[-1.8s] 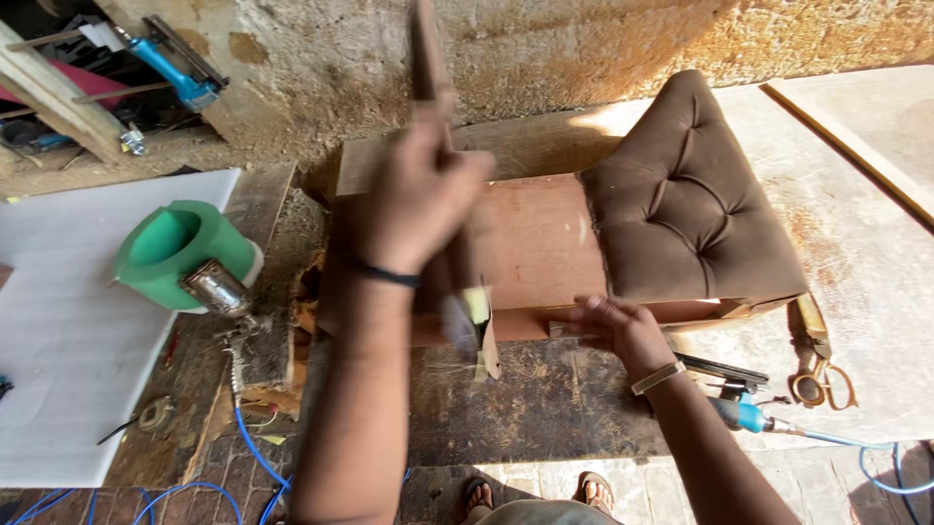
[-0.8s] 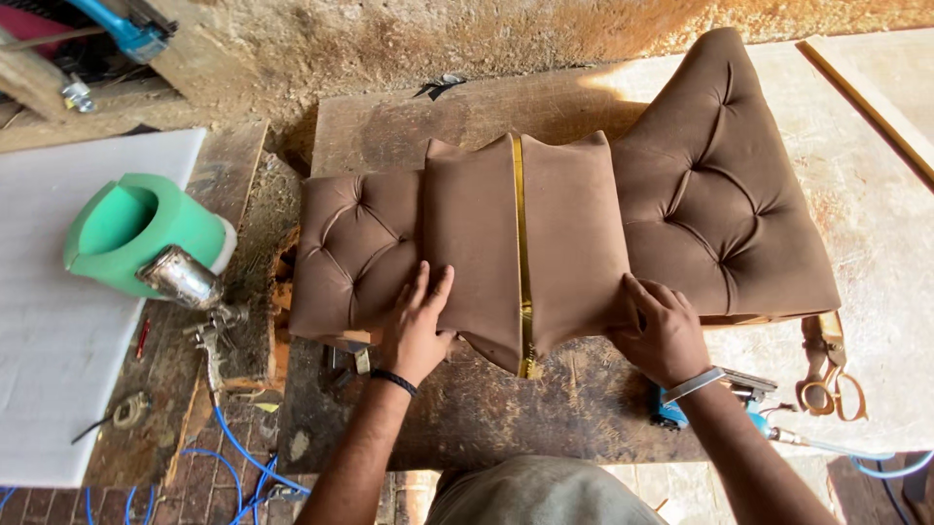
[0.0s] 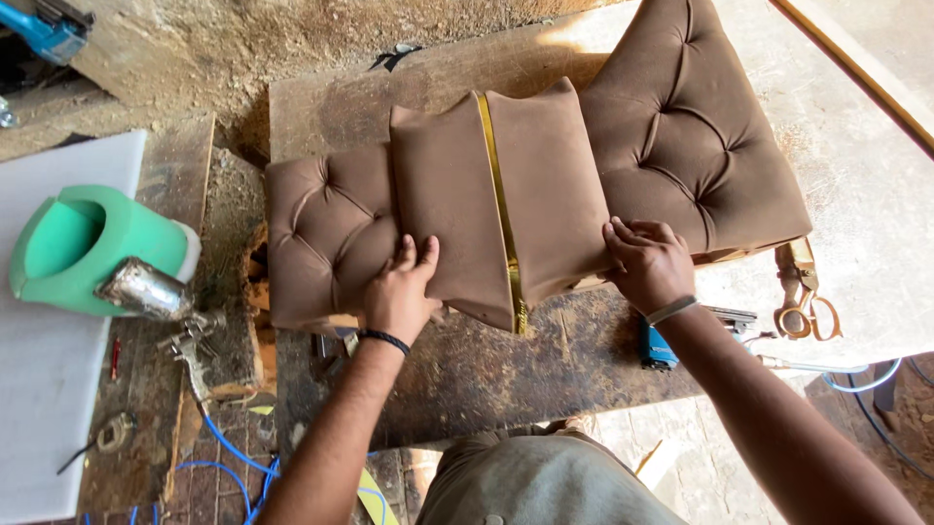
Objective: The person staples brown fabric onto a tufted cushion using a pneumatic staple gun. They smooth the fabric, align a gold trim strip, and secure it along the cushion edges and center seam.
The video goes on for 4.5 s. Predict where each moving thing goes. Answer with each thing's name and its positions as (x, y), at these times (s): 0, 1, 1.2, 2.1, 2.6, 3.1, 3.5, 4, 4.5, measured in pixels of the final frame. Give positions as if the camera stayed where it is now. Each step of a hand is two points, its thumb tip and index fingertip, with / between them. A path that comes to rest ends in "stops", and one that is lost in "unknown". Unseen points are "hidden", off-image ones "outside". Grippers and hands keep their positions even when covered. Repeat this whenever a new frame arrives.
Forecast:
brown fabric panel with gold trim: (499, 204) (494, 175) (500, 174) (493, 176) (489, 175) (492, 172) (489, 173) (496, 169) (498, 191)
left hand: (439, 303)/(434, 235) (497, 258)/(489, 249) (520, 250)/(508, 228) (507, 283)/(511, 186) (509, 287)/(494, 184) (505, 287)/(497, 183) (496, 292)/(499, 183) (524, 267)/(530, 202) (531, 280)/(541, 213)
right hand: (605, 268)/(604, 224) (570, 285)/(608, 211) (596, 242)/(594, 222) (590, 250)/(596, 211) (569, 196)/(594, 152) (572, 267)/(565, 196) (576, 278)/(569, 201) (567, 195)/(573, 172) (503, 110)/(518, 118)

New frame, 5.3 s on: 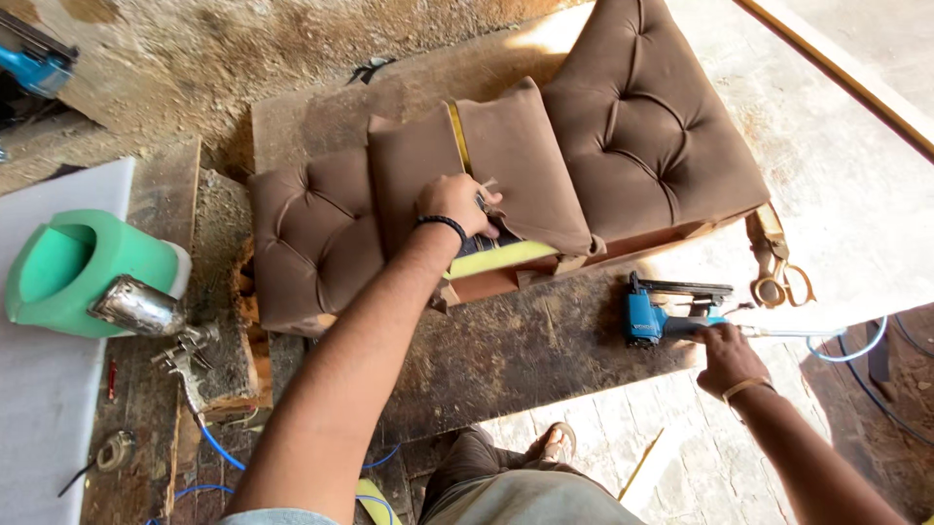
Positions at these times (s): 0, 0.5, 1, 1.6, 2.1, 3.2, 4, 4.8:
brown fabric panel with gold trim: (470, 175) (476, 173) (491, 172) (495, 181) (498, 180) (481, 195) (466, 199) (468, 198)
blue pneumatic staple gun: (671, 314) (659, 320) (612, 296) (614, 309) (571, 307) (649, 323) (665, 167) (662, 175)
left hand: (502, 221)/(495, 200) (508, 215)/(491, 198) (524, 230)/(517, 230) (535, 251)/(529, 241) (539, 240)/(532, 243) (541, 314)/(542, 309) (570, 231)/(574, 224) (570, 234)/(576, 226)
right hand: (704, 360)/(697, 329) (658, 340)/(647, 296) (601, 297)/(608, 308) (610, 311)/(619, 329) (562, 316)/(570, 327) (632, 295)/(638, 299) (618, 187)/(650, 131) (571, 275)/(562, 286)

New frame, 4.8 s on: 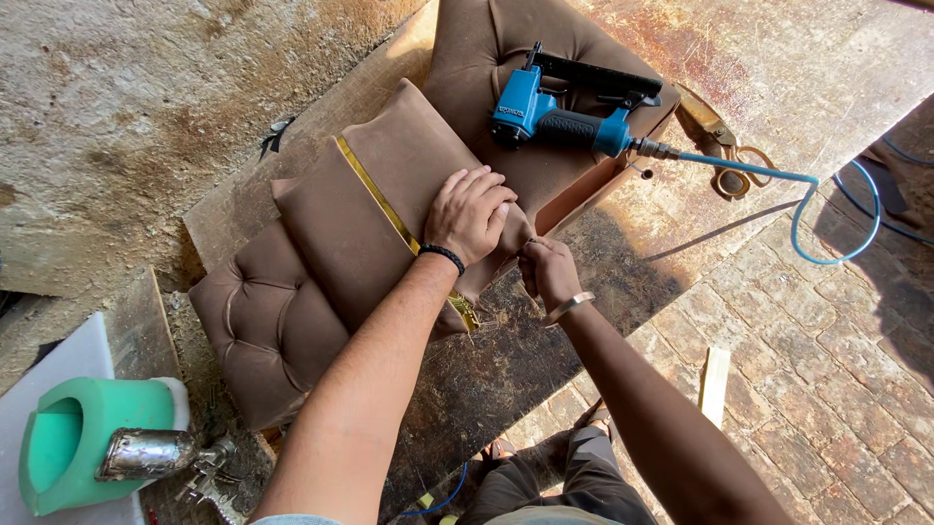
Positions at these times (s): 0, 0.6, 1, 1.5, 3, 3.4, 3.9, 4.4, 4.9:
brown fabric panel with gold trim: (394, 211) (395, 211) (391, 206) (388, 205) (389, 207) (405, 218) (415, 208) (427, 205) (420, 199)
blue pneumatic staple gun: (566, 111) (566, 111) (566, 111) (560, 98) (567, 280) (580, 274) (575, 293) (575, 293) (586, 278)
left hand: (504, 203)/(508, 194) (526, 229)/(516, 169) (518, 236)/(514, 165) (524, 230)/(513, 161) (508, 238)/(514, 162) (437, 233)/(425, 187) (417, 290)/(384, 235) (425, 317)/(393, 236) (426, 310)/(388, 235)
right hand: (527, 242)/(523, 256) (527, 228)/(517, 244) (520, 210)/(507, 228) (532, 165)/(563, 68) (552, 289)/(548, 272) (570, 287)/(580, 252) (428, 316)/(402, 330) (411, 315)/(407, 319) (580, 287)/(587, 237)

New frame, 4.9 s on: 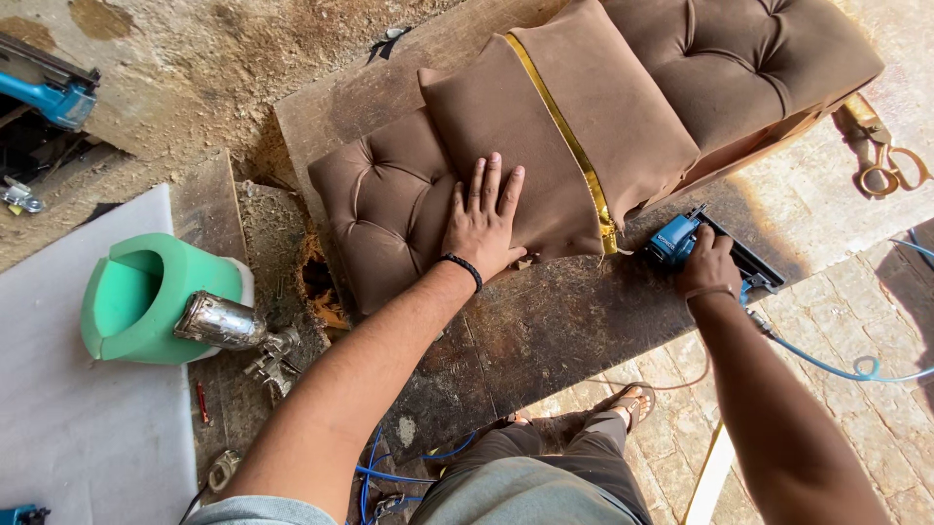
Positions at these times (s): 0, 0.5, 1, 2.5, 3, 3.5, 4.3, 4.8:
brown fabric panel with gold trim: (558, 134) (562, 134) (562, 137) (528, 132) stops
blue pneumatic staple gun: (708, 252) (633, 316) (563, 306) (620, 271) (668, 261) (664, 247) (584, 280) (606, 278)
left hand: (524, 253)/(516, 164) (529, 256)/(520, 166) (513, 221)/(524, 162) (559, 232)/(570, 150) (593, 190)/(620, 131) (564, 224)/(597, 150) (493, 265)/(506, 171) (503, 221)/(503, 164)
right hand: (680, 265)/(701, 216) (615, 330)/(623, 310) (548, 312)/(550, 295) (613, 255)/(590, 259) (658, 245)/(631, 242) (642, 232)/(634, 238) (566, 273)/(543, 280) (586, 270)/(568, 279)

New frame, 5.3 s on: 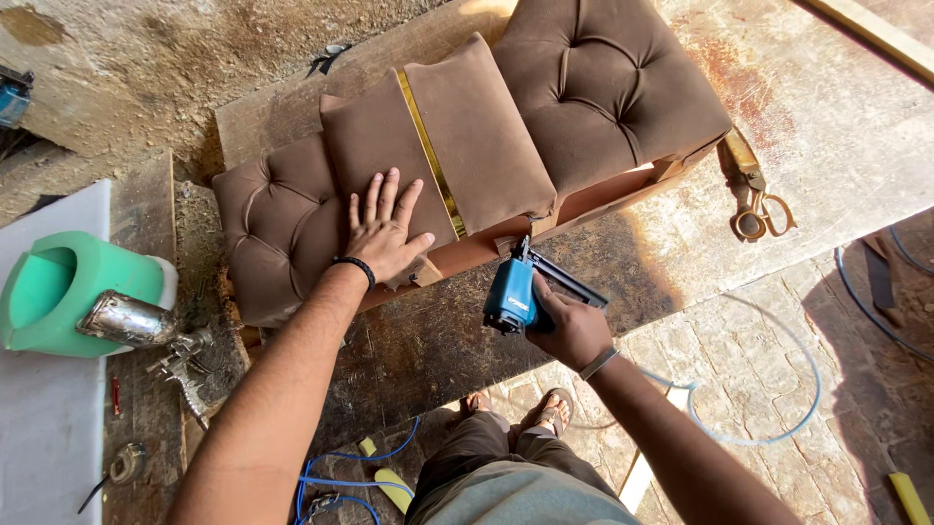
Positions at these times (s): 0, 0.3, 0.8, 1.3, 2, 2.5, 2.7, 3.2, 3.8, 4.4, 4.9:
brown fabric panel with gold trim: (435, 153) (439, 152) (448, 153) (437, 155) (404, 154) (392, 150) (390, 151) (416, 185) (415, 118) (357, 215) (339, 215)
brown tufted cushion frame: (504, 146) (504, 146) (504, 146) (504, 146) (492, 129) (474, 130) (473, 124) (501, 166) (475, 190) (354, 310) (330, 306)
blue pneumatic staple gun: (533, 292) (551, 267) (554, 269) (672, 248) (776, 117) stops
left hand: (429, 239)/(417, 179) (441, 238)/(429, 177) (455, 235)/(440, 180) (550, 206)/(518, 147) (562, 212)/(530, 142) (526, 198)/(522, 133) (516, 196)/(527, 136) (542, 247)/(561, 215) (412, 255)/(445, 222) (329, 270)/(270, 283) (439, 250)/(368, 207)
right hand: (527, 327)/(533, 270) (549, 291)/(545, 245) (559, 299)/(565, 252) (657, 268)/(675, 244) (688, 61)/(696, 47) (468, 34)/(466, 13) (469, 29)/(463, 6) (545, 70)/(526, 76) (602, 154)/(613, 144) (489, 431)/(456, 394) (408, 191)/(405, 205)

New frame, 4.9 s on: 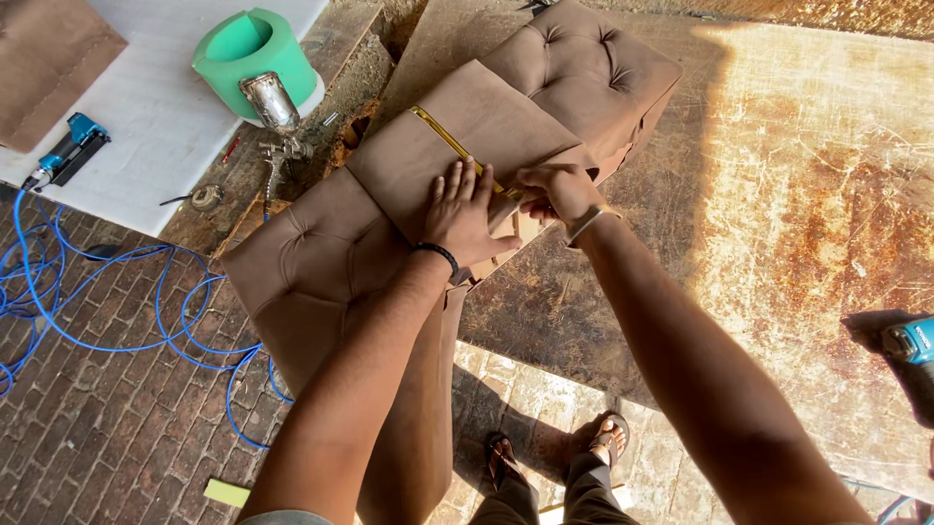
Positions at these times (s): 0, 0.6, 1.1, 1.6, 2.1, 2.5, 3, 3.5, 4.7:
brown fabric panel with gold trim: (460, 153) (447, 153) (439, 156) (446, 157) (451, 152) (458, 151) (458, 148) (455, 143) (460, 150)
blue pneumatic staple gun: (912, 343) (912, 343) (912, 343) (863, 344) (566, 221) (559, 205) (546, 216) (586, 197) (535, 245)
left hand: (515, 238)/(487, 163) (477, 199)/(464, 197) (474, 224)/(446, 209) (479, 215)/(452, 193) (502, 213)/(482, 183) (514, 208)/(494, 183) (507, 197)/(494, 181) (515, 196)/(496, 177) (514, 195)/(495, 185)
right hand: (527, 172)/(516, 183) (505, 199)/(501, 139) (725, 271)/(746, 256) (815, 347)/(886, 342) (557, 247)/(573, 249) (563, 239)/(564, 233) (541, 247)/(552, 253) (577, 220)/(583, 224) (534, 273)/(531, 271)

